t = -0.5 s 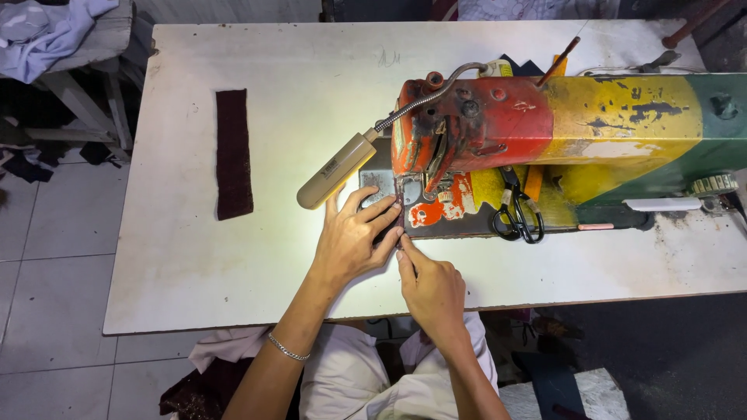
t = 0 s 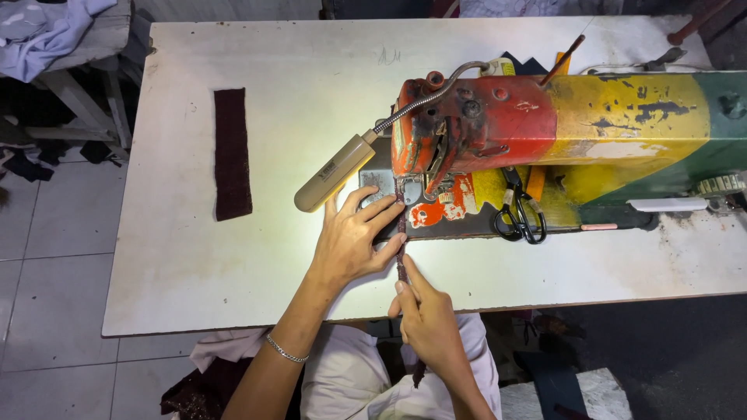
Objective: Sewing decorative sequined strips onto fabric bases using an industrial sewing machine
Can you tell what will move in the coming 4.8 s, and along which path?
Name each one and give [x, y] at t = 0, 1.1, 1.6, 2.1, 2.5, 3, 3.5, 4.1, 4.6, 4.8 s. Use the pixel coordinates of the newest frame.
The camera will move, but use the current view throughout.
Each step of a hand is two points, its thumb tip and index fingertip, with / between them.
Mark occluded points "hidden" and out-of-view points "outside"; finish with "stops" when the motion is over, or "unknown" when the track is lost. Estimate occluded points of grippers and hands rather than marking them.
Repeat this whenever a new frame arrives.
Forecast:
narrow maroon sequined strip: [402, 259] [401, 258] [402, 240] [402, 233] [402, 229] [402, 227] [401, 225] [402, 222] stops
left hand: [405, 235]/[401, 209] [411, 247]/[402, 213] [412, 250]/[402, 213] stops
right hand: [401, 285]/[406, 253] [404, 298]/[406, 266] [403, 293]/[408, 261] [408, 294]/[410, 261] [408, 294]/[409, 262] [408, 294]/[409, 261] [405, 296]/[407, 262] [404, 295]/[408, 258] [401, 298]/[404, 274] [397, 292]/[400, 276]

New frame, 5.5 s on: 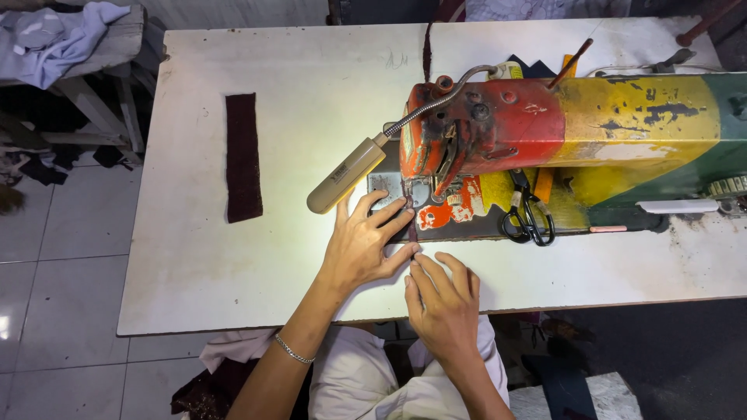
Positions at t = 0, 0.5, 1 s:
left hand: [419, 243]/[410, 215] [411, 236]/[410, 213] [403, 233]/[410, 214]
right hand: [412, 275]/[411, 267] [410, 265]/[410, 256] [409, 253]/[409, 241]

